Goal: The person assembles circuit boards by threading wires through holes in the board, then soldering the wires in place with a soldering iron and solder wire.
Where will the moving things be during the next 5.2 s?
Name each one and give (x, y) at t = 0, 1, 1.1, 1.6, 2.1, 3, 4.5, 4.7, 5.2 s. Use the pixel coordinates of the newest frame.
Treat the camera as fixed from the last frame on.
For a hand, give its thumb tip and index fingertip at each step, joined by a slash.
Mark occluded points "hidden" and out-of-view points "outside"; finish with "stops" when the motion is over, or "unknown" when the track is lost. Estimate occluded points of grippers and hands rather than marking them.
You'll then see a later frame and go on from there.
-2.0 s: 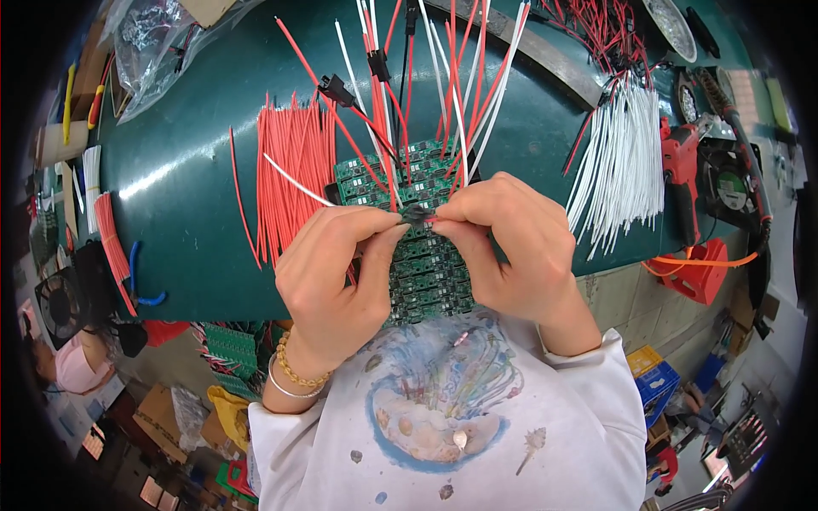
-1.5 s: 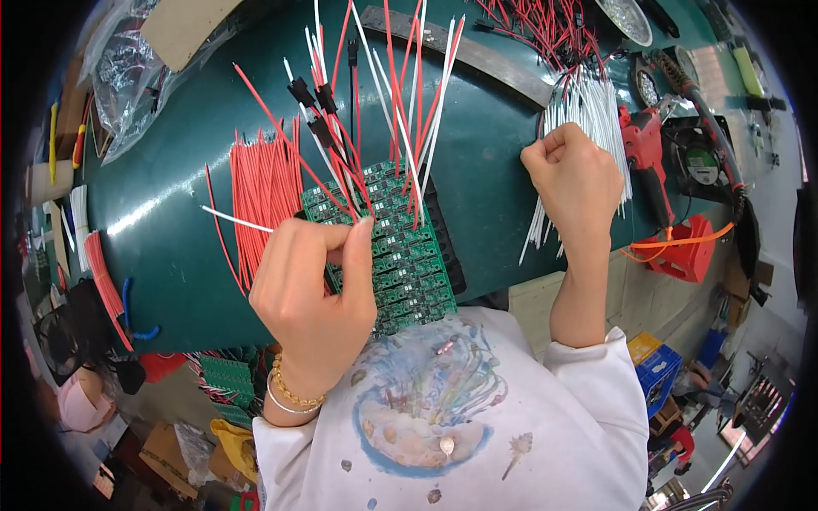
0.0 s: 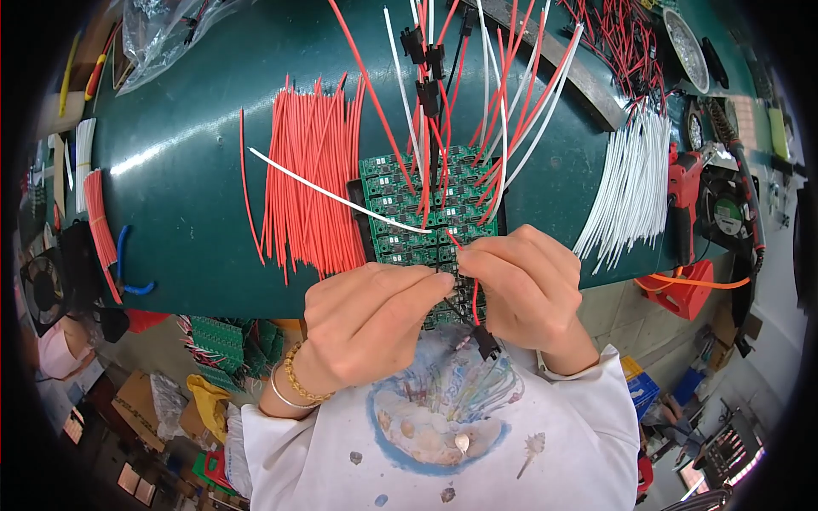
red and black connector cable: (474, 310) (455, 234) (438, 190) (475, 148) stops
red and black connector cable: hidden hidden hidden (600, 70) (586, 190) (417, 257) (377, 98) stops
red and black connector cable: hidden hidden hidden hidden hidden (534, 187) (546, 255) (536, 279) (466, 297)
single white wire: (335, 198) (335, 198) (335, 198) (357, 162) (421, 124) stops
left hand: (418, 294)/(438, 277) (437, 251)/(431, 245) (437, 232)/(426, 234) (399, 214)/(356, 163) (485, 293)/(482, 244) (353, 231)/(356, 201) (455, 266)/(466, 258) (466, 275)/(478, 260) (413, 301)/(422, 283)
right hand: (478, 276)/(470, 251) (472, 243)/(471, 231) (538, 211)/(537, 193) (611, 71)/(615, 75) (590, 201)/(592, 202) (421, 227)/(423, 204) (565, 245)/(580, 247) (536, 276)/(560, 263) (447, 296)/(449, 277)

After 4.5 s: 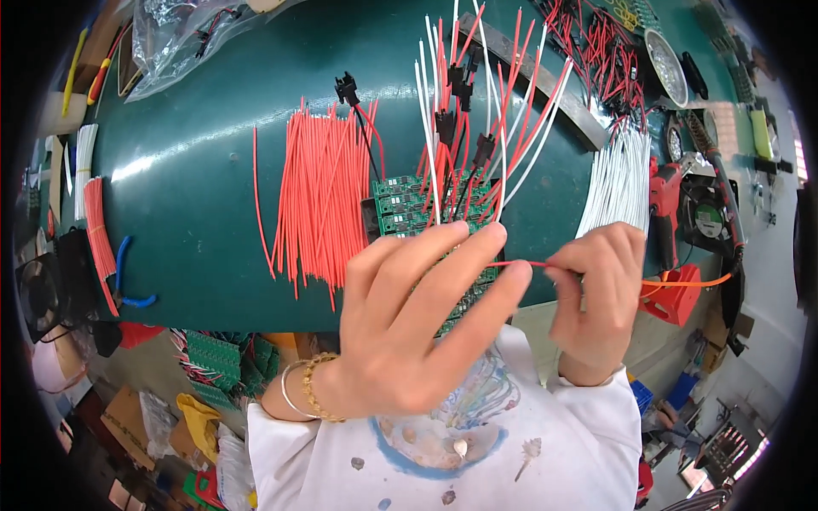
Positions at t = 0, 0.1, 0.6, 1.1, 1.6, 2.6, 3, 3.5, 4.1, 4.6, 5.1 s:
red and black connector cable: (543, 264) (537, 282) (483, 301) (429, 257) (412, 228) (412, 121) stops
red and black connector cable: hidden hidden hidden hidden hidden (614, 170) (557, 304) (462, 324) (428, 274) (365, 154) (383, 138)
red and black connector cable: hidden hidden hidden hidden hidden hidden hidden hidden hidden (559, 147) (610, 240)
left hand: (465, 276)/(476, 268) (473, 284)/(484, 271) (424, 310)/(435, 292) (375, 251)/(382, 231) (379, 234)/(380, 223) (460, 274)/(458, 253) (497, 324)/(501, 306) (397, 302)/(408, 288) (379, 263)/(385, 245) (386, 217)/(375, 223) (461, 305)/(456, 298)
right hand: (558, 257)/(571, 257) (534, 285)/(555, 271) (455, 305)/(459, 286) (450, 257)/(431, 231) (443, 230)/(425, 215) (621, 167)/(619, 168) (509, 305)/(529, 291) (452, 310)/(446, 292) (439, 260)/(429, 241) (567, 148)/(569, 137) (588, 249)/(588, 248)

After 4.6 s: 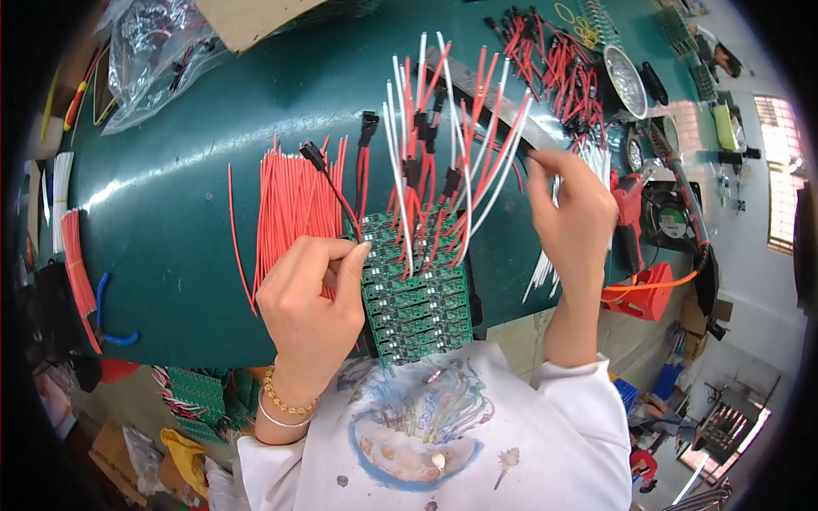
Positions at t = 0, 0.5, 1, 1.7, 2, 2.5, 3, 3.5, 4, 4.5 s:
red and black connector cable: (336, 190) (353, 174) stops
red and black connector cable: (520, 169) (574, 253) (419, 358) (386, 276) (381, 245) (338, 207) stops
red and black connector cable: hidden hidden hidden hidden hidden (532, 64) (558, 251) (399, 369) (395, 352) (383, 325)
left hand: (359, 249)/(349, 256) (437, 328)/(433, 322) (397, 343)/(399, 334) (357, 294)/(348, 289) (361, 282)/(354, 276) (362, 250)/(355, 261) (408, 323)/(404, 313) (374, 338)/(374, 327) (376, 324)/(370, 314) (373, 309)/(368, 303)
right hand: (528, 169)/(529, 158) (554, 263)/(554, 262) (421, 338)/(416, 332) (412, 278)/(410, 275) (400, 270)/(399, 259) (529, 69)/(538, 71) (544, 285)/(548, 288) (407, 316)/(402, 306) (405, 311)/(394, 294) (404, 293)/(391, 279)

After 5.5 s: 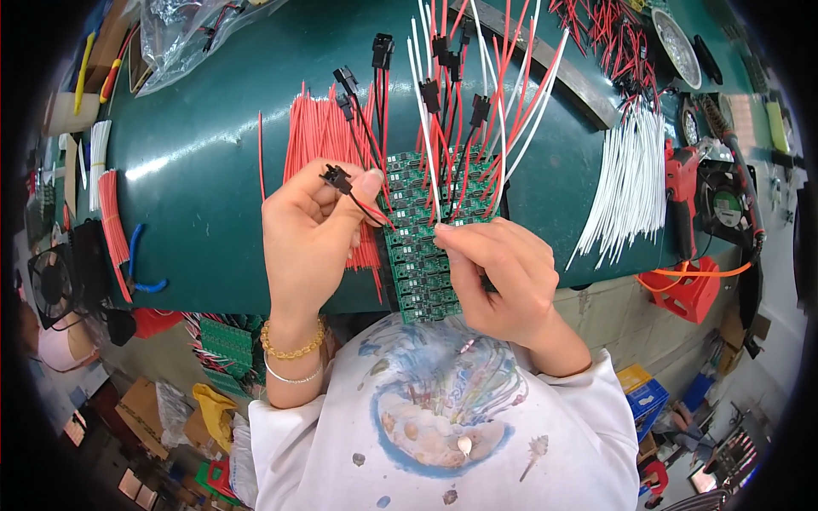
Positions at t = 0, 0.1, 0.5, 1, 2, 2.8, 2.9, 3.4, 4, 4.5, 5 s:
red and black connector cable: (362, 204) (377, 205) (381, 186) hidden hidden hidden hidden hidden hidden hidden (374, 179)
bunch of red wires: hidden hidden hidden hidden (288, 174) (282, 154) (284, 156) (248, 170) (222, 220) (222, 257) (362, 205)
bunch of white wires: hidden hidden hidden hidden (623, 154) (628, 170) (621, 157) (642, 174) (580, 160) (590, 209) (552, 239)
left hand: (372, 179)/(367, 186) (373, 189)/(367, 194) (364, 195)/(360, 198) (324, 194)/(302, 179) (295, 178)/(283, 188) (270, 175)/(262, 177) (271, 180)/(262, 182) (255, 184)/(253, 193) (236, 227)/(237, 220) (279, 263)/(277, 250) (408, 243)/(389, 247)
right hand: (457, 240)/(444, 226) (456, 242)/(443, 229) (496, 242)/(487, 230) (606, 190)/(623, 199) (623, 181)/(629, 190) (635, 183)/(642, 193) (631, 185)/(640, 194) (653, 186)/(653, 194) (565, 197)/(561, 195) (555, 217)/(560, 212) (488, 234)/(497, 228)

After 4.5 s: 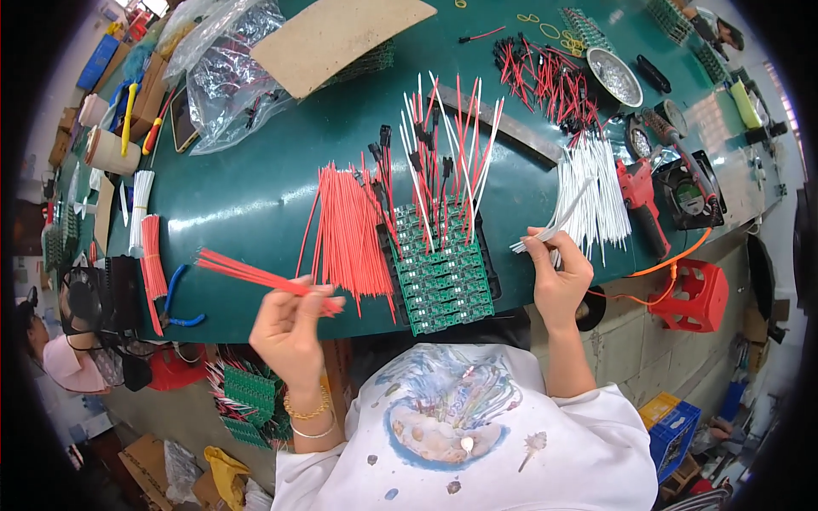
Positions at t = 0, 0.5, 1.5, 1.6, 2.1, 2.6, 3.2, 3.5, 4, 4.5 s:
bunch of red wires: (266, 280) (376, 240) (422, 225) (404, 225) (437, 250) (445, 249) (460, 248) (433, 261) (456, 263) (459, 264)
bunch of white wires: (555, 227) (519, 248) (452, 281) (418, 267) (551, 234) (541, 259) (521, 262) (518, 254) (498, 292) (500, 294)
left hand: (312, 287)/(311, 278) (412, 266)/(397, 269) (415, 267)/(405, 259) (407, 270)/(400, 261) (445, 267)/(434, 266) (451, 259)/(440, 255) (455, 258)/(448, 252) (413, 276)/(406, 274) stops
right hand: (528, 240)/(531, 236) (470, 254)/(475, 246) (447, 263)/(452, 251) (448, 262)/(449, 248) (501, 250)/(505, 243) (486, 251)/(497, 240) (486, 250)/(495, 235) (495, 250)/(499, 239) (456, 277)/(459, 265) (461, 279)/(458, 270)

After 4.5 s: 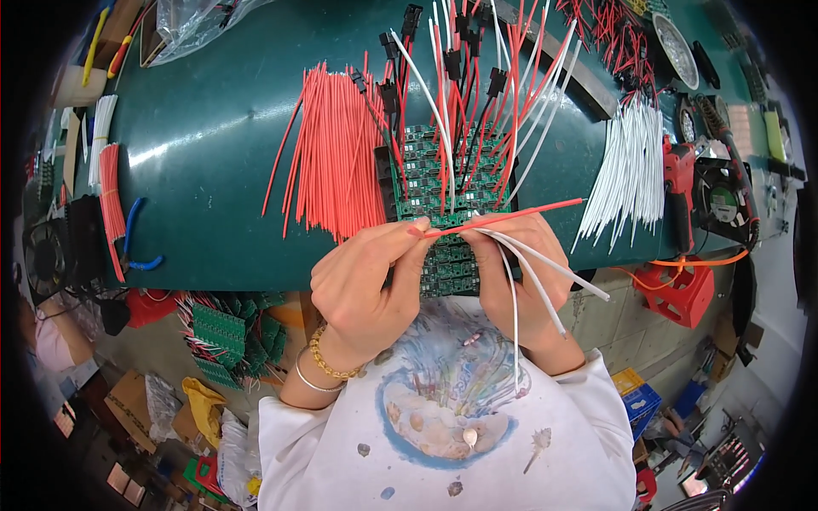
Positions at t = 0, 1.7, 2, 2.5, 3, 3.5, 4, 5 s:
bunch of red wires: (483, 220) (465, 247) (479, 277) (492, 289) (470, 137) stops
bunch of white wires: (527, 266) (547, 248) (538, 248) (535, 232) (588, 226) (631, 185) hidden hidden
bunch of red wires: hidden hidden hidden hidden hidden hidden (295, 151) (229, 202)
bunch of white wires: hidden hidden hidden hidden hidden hidden (628, 155) (636, 219)
left hand: (423, 231)/(414, 227) (484, 235)/(483, 220) (479, 236)/(485, 219) (484, 233)/(489, 218) (472, 240)/(464, 203) (314, 170)/(289, 150) (293, 164)/(284, 174) (251, 219)/(247, 211)
right hand: (478, 237)/(481, 227) (516, 216)/(531, 203) (513, 216)/(529, 208) (508, 219)/(529, 206) (573, 215)/(581, 185) (619, 176)/(636, 181) (632, 181)/(640, 193) (583, 201)/(584, 202)

